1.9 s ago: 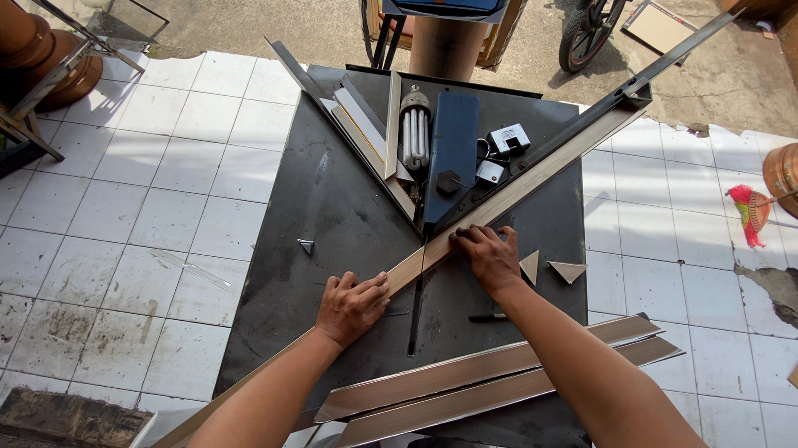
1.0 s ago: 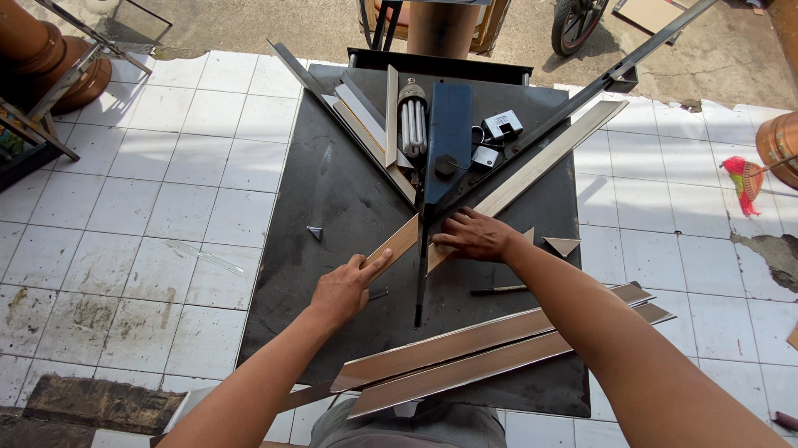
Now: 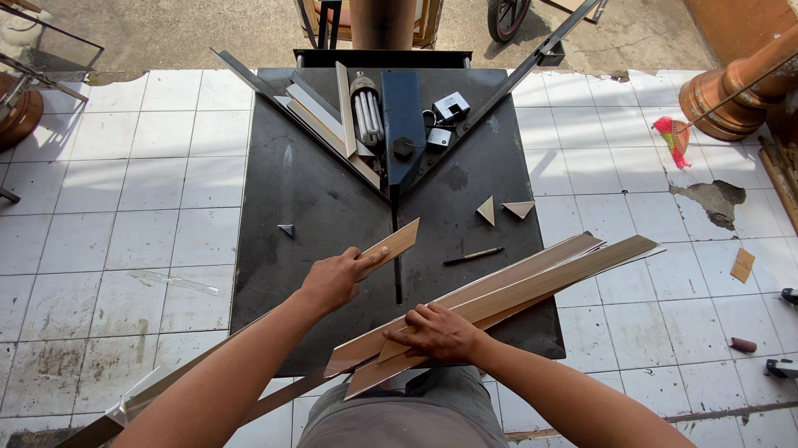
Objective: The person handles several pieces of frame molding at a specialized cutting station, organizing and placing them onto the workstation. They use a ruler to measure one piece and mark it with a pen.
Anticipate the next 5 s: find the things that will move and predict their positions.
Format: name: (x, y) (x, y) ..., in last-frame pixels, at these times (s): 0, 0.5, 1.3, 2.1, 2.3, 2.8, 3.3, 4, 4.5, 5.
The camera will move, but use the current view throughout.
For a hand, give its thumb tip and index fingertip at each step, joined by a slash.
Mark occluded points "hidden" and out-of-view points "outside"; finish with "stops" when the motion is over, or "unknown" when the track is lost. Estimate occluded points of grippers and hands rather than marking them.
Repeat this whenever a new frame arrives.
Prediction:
long wood-grain molding strip: (231, 346) (180, 326) (260, 132) (266, 101) (273, 104) (277, 112) (287, 121) (288, 117) (286, 94) (274, 115)
triangular orange-tan molding offcut: hidden hidden hidden hidden hidden hidden hidden hidden (403, 197) (406, 227)
left hand: (351, 284)/(384, 249) (359, 297)/(401, 277) (336, 232)/(328, 203) (367, 193)/(332, 163) (366, 190)/(332, 161) (364, 190)/(331, 160) (366, 194)/(330, 163) (366, 186)/(330, 158) (361, 159)/(326, 133) (368, 193)/(342, 167)
right hand: (404, 355)/(386, 334) (415, 304)/(402, 253) (390, 249)/(411, 241) (443, 198)/(444, 188) (444, 200)/(444, 191) (446, 207)/(444, 193) (447, 208)/(445, 193) (452, 205)/(443, 188) (445, 180)/(437, 166) (396, 238)/(408, 215)

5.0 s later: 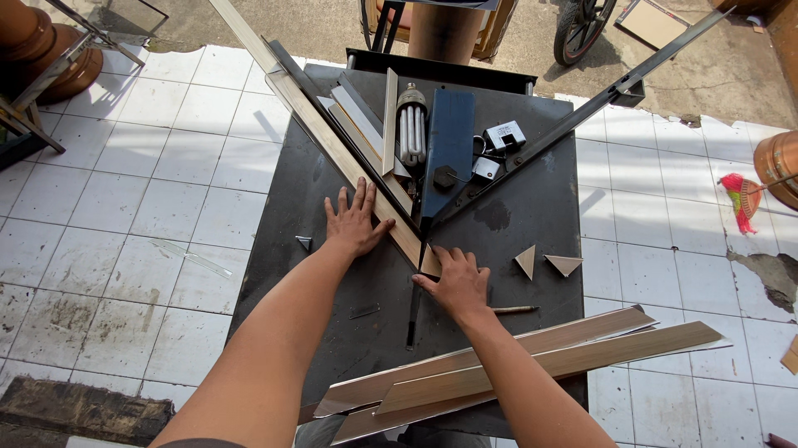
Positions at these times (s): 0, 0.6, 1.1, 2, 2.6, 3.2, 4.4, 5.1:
long wood-grain molding strip: (309, 119) (303, 126) (268, 204) (366, 263) (401, 270) (399, 270) (421, 270) (425, 270)
triangular orange-tan molding offcut: (430, 263) (430, 293) (431, 322) stops
left hand: (395, 219)/(373, 184) (374, 247)/(375, 216) (328, 239)/(335, 199) (349, 267)/(346, 227) (324, 276)/(319, 253) (334, 246)/(350, 223) (354, 275)/(356, 253) (357, 276)/(359, 252)
right hand: (417, 275)/(435, 250) (398, 291)/(410, 262) (548, 305)/(543, 287) (510, 290)/(500, 264) (484, 277)/(486, 256) (478, 285)/(476, 282) (487, 285)/(486, 260) (490, 283)/(487, 262)

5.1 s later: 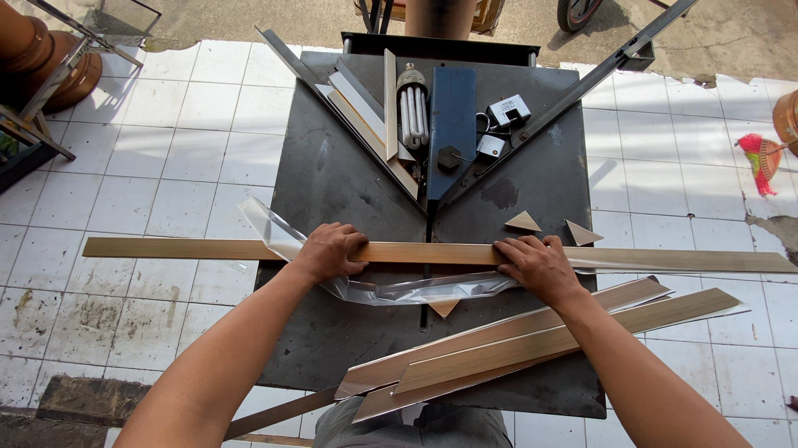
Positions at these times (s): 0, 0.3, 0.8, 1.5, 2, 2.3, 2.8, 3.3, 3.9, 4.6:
long wood-grain molding strip: (434, 254) (420, 229) (447, 206) (426, 247) (451, 252) (450, 249) (446, 233) stops
small triangular molding offcut: (522, 221) (522, 221) (522, 221) (522, 221) (522, 221) (535, 219) (555, 215) stops
small triangular pinkish molding offcut: (581, 234) (581, 234) (581, 234) (581, 234) (589, 236) (588, 229) (587, 217) stops
left hand: (367, 264)/(368, 240) (360, 241)/(362, 217) (348, 222)/(349, 184) (365, 257)/(367, 232) (376, 259)/(379, 238) (378, 256)/(380, 235) (381, 239)/(382, 218) stops
right hand: (500, 263)/(496, 242) (518, 243)/(514, 222) (610, 227)/(609, 198) (520, 262)/(517, 243) (521, 237)/(508, 224) (544, 226)/(539, 207) (486, 242)/(483, 223) stops

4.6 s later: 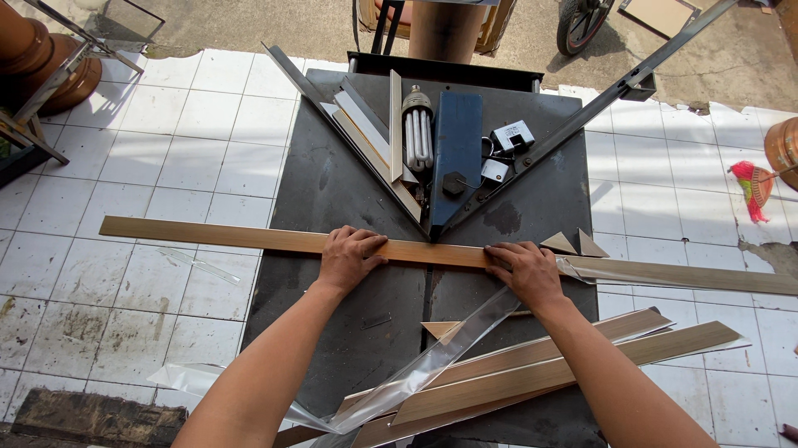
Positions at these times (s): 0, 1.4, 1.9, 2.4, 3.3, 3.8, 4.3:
long wood-grain molding strip: (449, 255) (263, 244) (192, 293) (366, 329) outside outside outside
molding strip with loose plastic film: hidden (618, 271) (546, 313) (598, 330) stops
left hand: (384, 257)/(386, 240) (354, 262)/(382, 246) (310, 273)/(345, 248) (530, 312)/(562, 270) outside outside outside
right hand: (489, 267)/(487, 252) (516, 281)/(484, 254) (441, 335)/(412, 322) (568, 265)/(543, 264) outside outside outside

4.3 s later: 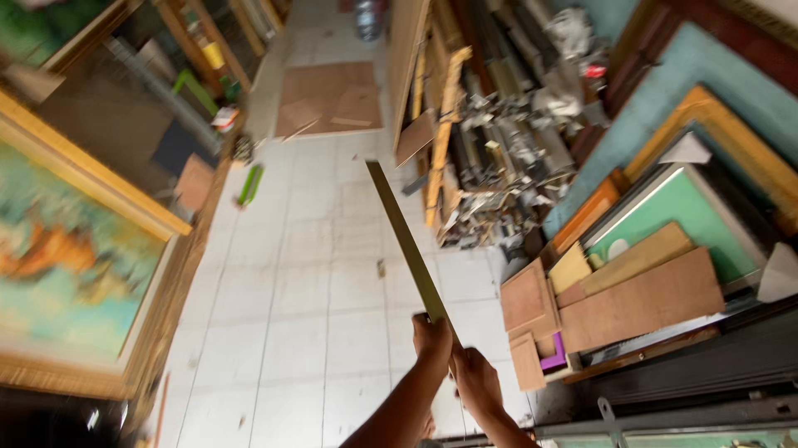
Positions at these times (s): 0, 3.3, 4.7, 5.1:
left hand: (436, 324)/(435, 320) outside outside outside
right hand: (457, 342)/(455, 374) outside outside outside

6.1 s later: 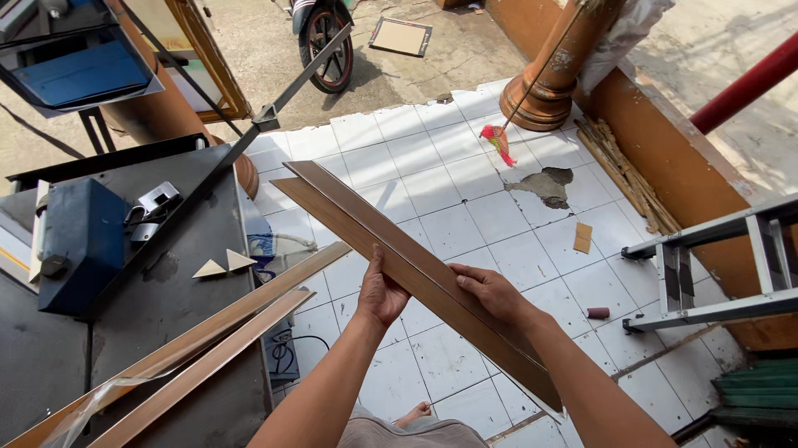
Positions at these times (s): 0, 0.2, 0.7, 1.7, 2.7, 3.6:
mitered tan molding strip: (414, 289) (521, 272) (794, 362) outside outside outside
mitered pinkish-brown molding strip: (418, 260) (542, 248) outside outside outside outside
left hand: (378, 241)/(393, 244) (502, 219)/(513, 231) outside/(782, 326) outside outside outside
right hand: (459, 273)/(444, 260) (582, 281)/(568, 263) outside outside outside outside

